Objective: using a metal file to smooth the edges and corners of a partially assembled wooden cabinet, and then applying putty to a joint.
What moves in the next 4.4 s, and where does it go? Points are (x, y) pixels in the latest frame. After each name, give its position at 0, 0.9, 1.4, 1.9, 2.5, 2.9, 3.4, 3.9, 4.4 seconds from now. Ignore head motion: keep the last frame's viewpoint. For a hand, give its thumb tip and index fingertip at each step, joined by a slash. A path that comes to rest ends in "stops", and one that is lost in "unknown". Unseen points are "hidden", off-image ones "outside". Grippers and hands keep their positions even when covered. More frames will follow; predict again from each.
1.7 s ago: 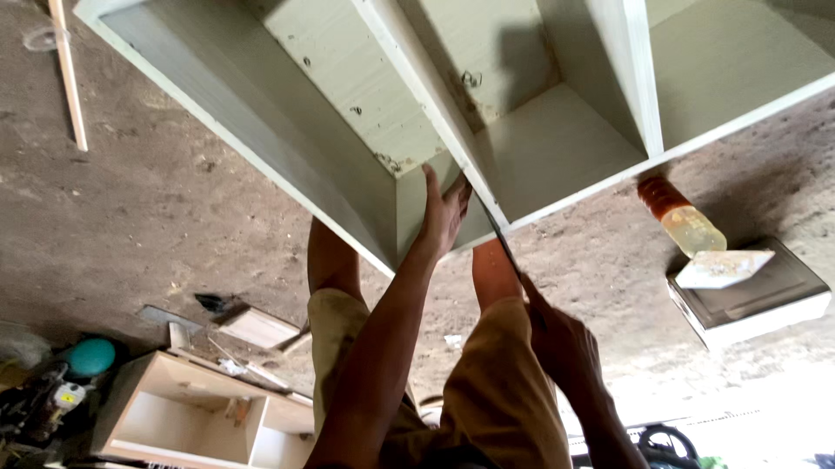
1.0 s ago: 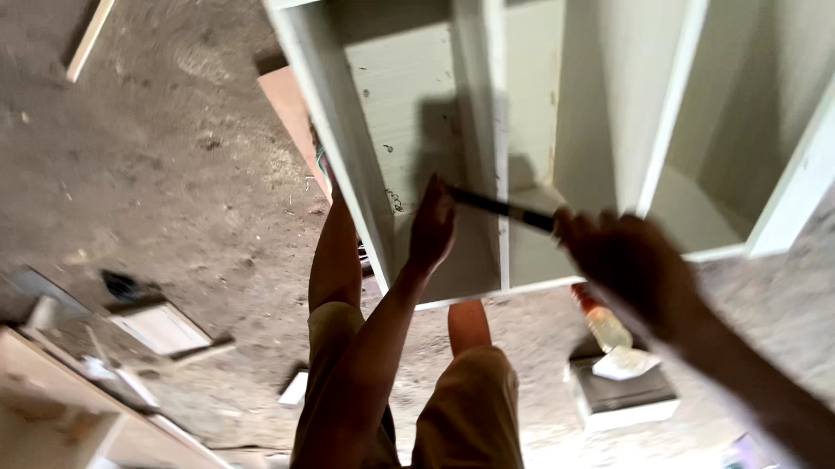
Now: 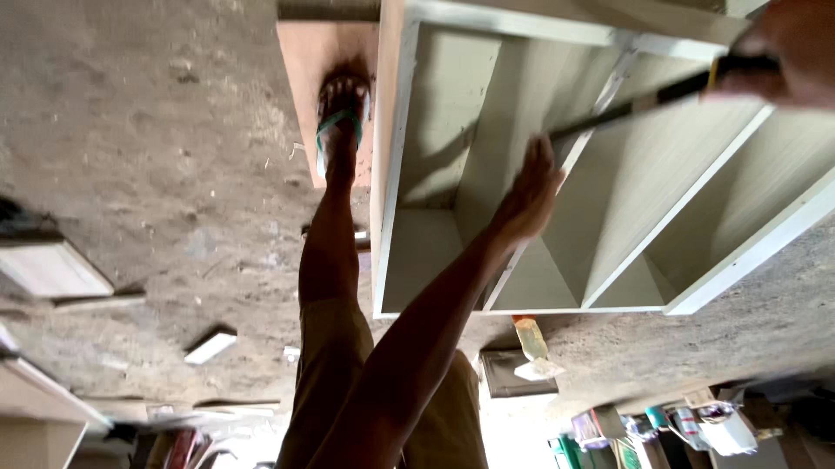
flat metal file with black and yellow handle: (639, 104) (633, 78) (654, 103) (547, 241) (439, 343) (459, 341) (466, 350) (493, 312) (491, 330)
left hand: (556, 172)/(539, 140) (572, 138)/(550, 116) (581, 141)/(566, 122) (505, 205)/(492, 183) (425, 311)/(418, 296) (440, 313)/(429, 300) (447, 317)/(439, 302) (468, 300)/(463, 283) (478, 303)/(465, 293)
right hand: (695, 106)/(731, 93) (721, 37)/(718, 46) (707, 107)/(755, 88) (590, 314)/(606, 277) (471, 410)/(463, 382) (494, 409)/(488, 375) (502, 409)/(500, 381) (518, 379)/(513, 361) (515, 382)/(508, 355)

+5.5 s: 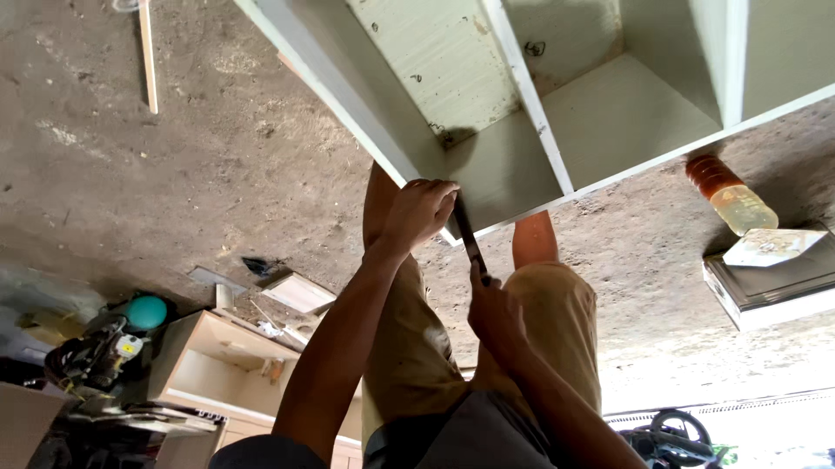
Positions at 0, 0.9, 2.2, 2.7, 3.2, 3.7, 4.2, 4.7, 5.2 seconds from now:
flat metal file with black and yellow handle: (467, 237) (686, 245) (697, 142) (709, 143) (726, 141) (668, 166) (637, 183) (612, 198) (606, 185)
left hand: (455, 198)/(458, 191) (588, 176)/(606, 154) (660, 147)/(641, 135) (677, 133)/(670, 126) (672, 136)/(661, 115) (553, 93)/outside (555, 90)/outside (546, 91)/outside (542, 86)/outside
right hand: (480, 305)/(475, 268) (733, 341)/(724, 301) (782, 195)/(755, 172) (805, 165)/(775, 144) (771, 206)/(762, 188) (685, 241)/(681, 190) (650, 255)/(646, 208) (615, 275)/(615, 225) (609, 263)/(603, 224)

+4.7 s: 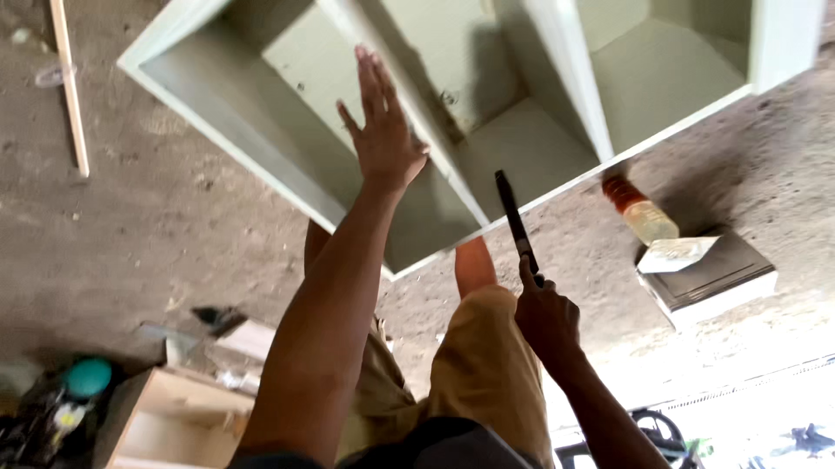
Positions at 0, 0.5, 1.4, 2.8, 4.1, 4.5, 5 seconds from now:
flat metal file with black and yellow handle: (515, 224) (510, 213) (596, 177) (737, 209) (672, 162) (701, 148) (742, 119)
left hand: (437, 140)/(373, 57) (438, 133)/(375, 55) (433, 138)/(379, 53) (646, 250)/(649, 244) (537, 212)/(552, 172) (558, 209)/(583, 167) (578, 190)/(608, 152)
right hand: (526, 293)/(521, 248) (521, 282)/(513, 247) (634, 226)/(610, 198) (800, 262)/(776, 233) (726, 166)/(737, 152) (762, 156)/(780, 137) (800, 123)/(810, 105)

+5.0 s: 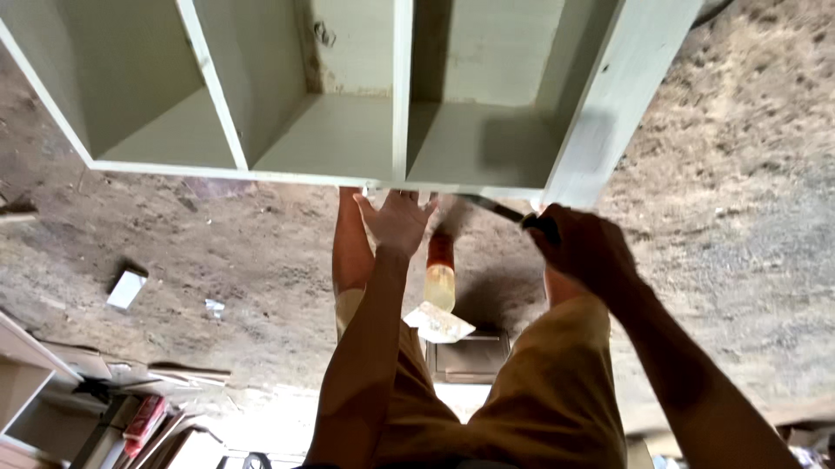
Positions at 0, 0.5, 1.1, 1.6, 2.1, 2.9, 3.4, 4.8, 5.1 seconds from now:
flat metal file with black and yellow handle: (498, 208) (541, 205) (558, 223) (574, 225) (569, 237) (566, 252) (557, 277) (499, 212) (505, 176)
left hand: (357, 198)/(398, 176) (391, 199)/(436, 176) (419, 198)/(468, 176) (436, 179)/(490, 164) (435, 193)/(494, 176) (476, 199)/(502, 194) (448, 210)/(495, 205) (418, 181)/(411, 201) (418, 181)/(408, 201)
right hand: (530, 237)/(547, 229) (578, 242)/(594, 232) (609, 267)/(625, 258) (602, 271)/(621, 266) (601, 302)/(625, 299) (583, 311)/(609, 306) (610, 381)/(610, 326) (555, 277)/(549, 254) (545, 233)/(532, 205)

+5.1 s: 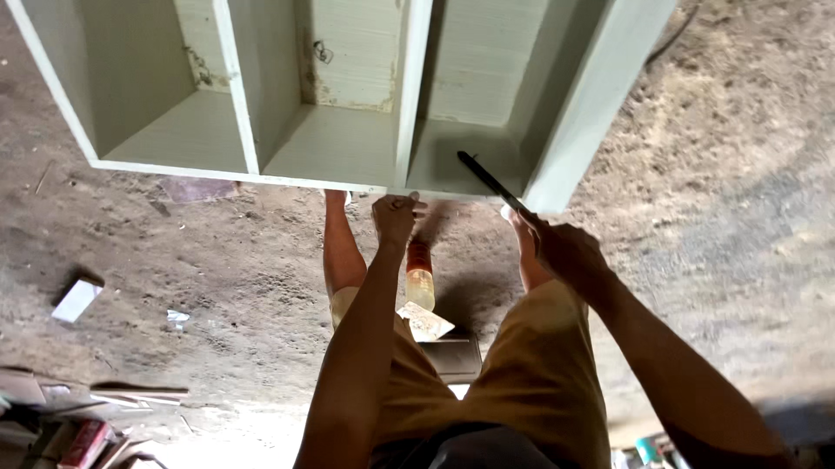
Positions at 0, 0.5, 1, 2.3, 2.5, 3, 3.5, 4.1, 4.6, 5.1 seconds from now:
flat metal file with black and yellow handle: (498, 189) (503, 188) (496, 210) (408, 204) (393, 201) (366, 251) (321, 181) (361, 178) outside outside
left hand: (421, 192)/(414, 210) (416, 195)/(408, 216) (413, 201)/(419, 215) (336, 187)/(338, 193) (329, 189)/(336, 197) (299, 202)/(306, 198) (298, 189)/(306, 195) (300, 191)/(305, 194) (299, 190)/(300, 198) (291, 198)/(294, 207)
right hand: (533, 236)/(520, 213) (535, 248)/(517, 221) (513, 268)/(507, 235) (426, 256)/(411, 210) (405, 253)/(395, 210) (409, 337)/(410, 297) (356, 238)/(349, 216) (386, 228)/(395, 208) (414, 76)/outside (377, 55)/outside

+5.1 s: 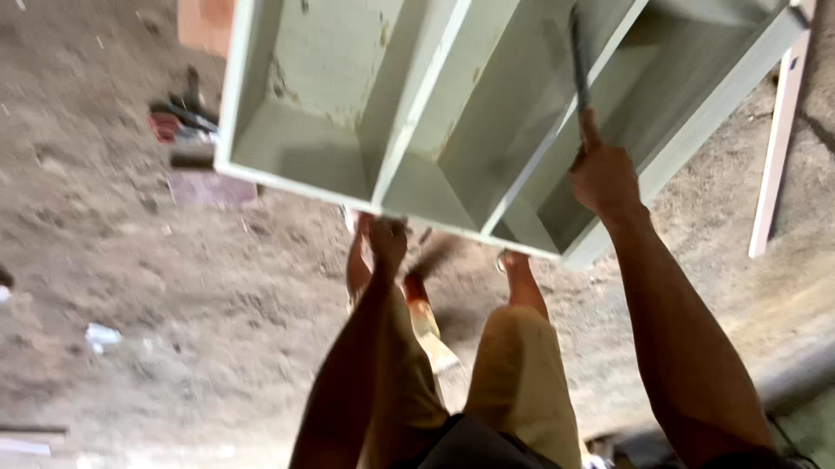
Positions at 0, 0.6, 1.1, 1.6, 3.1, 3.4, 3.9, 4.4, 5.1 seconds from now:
flat metal file with black and yellow handle: (579, 68) (574, 109) (558, 156) (508, 163) (489, 205) (505, 243) (660, 72) (606, 115) (543, 147)
left hand: (402, 227)/(404, 236) (408, 220)/(395, 242) (400, 224)/(397, 236) (400, 220)/(399, 228) (442, 57)/(411, 20) (457, 10)/outside outside outside outside
right hand: (587, 156)/(589, 113) (570, 194)/(575, 151) (552, 239)/(557, 192) (520, 249)/(520, 205) (493, 289)/(496, 249) (516, 328)/(528, 286) (649, 134)/(637, 114) (599, 170)/(593, 145) (526, 216)/(533, 193)

